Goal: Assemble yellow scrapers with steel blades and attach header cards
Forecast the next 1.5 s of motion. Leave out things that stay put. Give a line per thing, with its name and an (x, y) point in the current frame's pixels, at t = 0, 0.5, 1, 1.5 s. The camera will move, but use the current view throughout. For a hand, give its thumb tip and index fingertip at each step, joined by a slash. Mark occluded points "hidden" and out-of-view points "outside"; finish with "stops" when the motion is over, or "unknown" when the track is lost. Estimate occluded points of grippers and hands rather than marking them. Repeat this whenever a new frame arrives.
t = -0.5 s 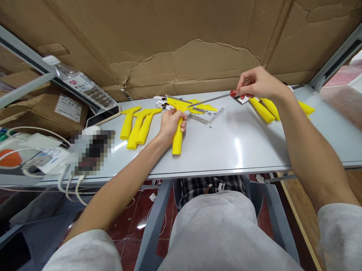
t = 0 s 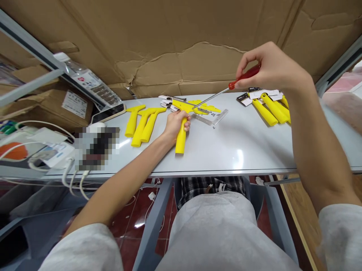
red-handled screwdriver: (230, 87) (221, 76) stops
right hand: (236, 90)/(241, 82) (228, 71)/(231, 59) (234, 66)/(232, 54) (237, 68)/(228, 49)

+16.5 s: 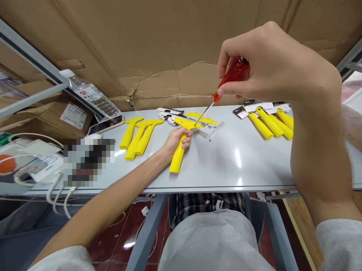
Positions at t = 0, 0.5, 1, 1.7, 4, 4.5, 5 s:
right hand: (230, 89)/(228, 85) (219, 85)/(225, 90) (232, 101)/(226, 95) (225, 92)/(234, 96) (222, 99)/(227, 96) (222, 100)/(228, 99) (224, 96)/(224, 90)

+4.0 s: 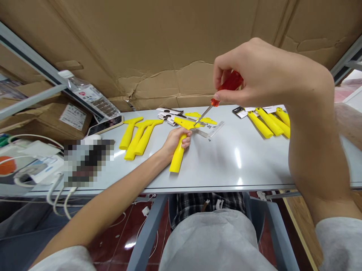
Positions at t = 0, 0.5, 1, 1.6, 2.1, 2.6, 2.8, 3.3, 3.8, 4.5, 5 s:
red-handled screwdriver: (214, 103) (215, 104) (214, 98) (213, 102) (234, 96) (242, 118) (237, 123) (225, 131) stops
yellow plastic scraper: hidden hidden hidden (183, 142) (183, 140) (182, 140) (182, 140) (178, 136) (180, 138) stops
right hand: (221, 99)/(225, 96) (221, 100)/(226, 98) (222, 95)/(223, 90) (221, 103)/(218, 97) (241, 97)/(244, 91) (246, 123)/(250, 122) (240, 127)/(243, 127) (216, 127)/(218, 127) (215, 128)/(213, 127) stops

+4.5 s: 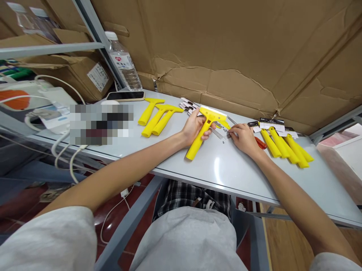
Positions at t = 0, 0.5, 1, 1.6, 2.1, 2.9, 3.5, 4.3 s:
yellow plastic scraper: (204, 131) (204, 132) (204, 134) (204, 139) (204, 143) (203, 144) (202, 142) (198, 132)
left hand: (202, 103)/(212, 118) (206, 104)/(214, 121) (220, 120)/(216, 116) (219, 136)/(216, 113) (216, 141)/(217, 121) (217, 142)/(218, 122) (216, 139)/(216, 120) (210, 130)/(207, 129)
right hand: (231, 133)/(228, 134) (232, 133)/(229, 134) (232, 132)/(230, 133) (231, 129)/(228, 129) (223, 139)/(221, 140) (223, 140)/(223, 140) (226, 136)/(226, 133) (233, 140)/(235, 133)

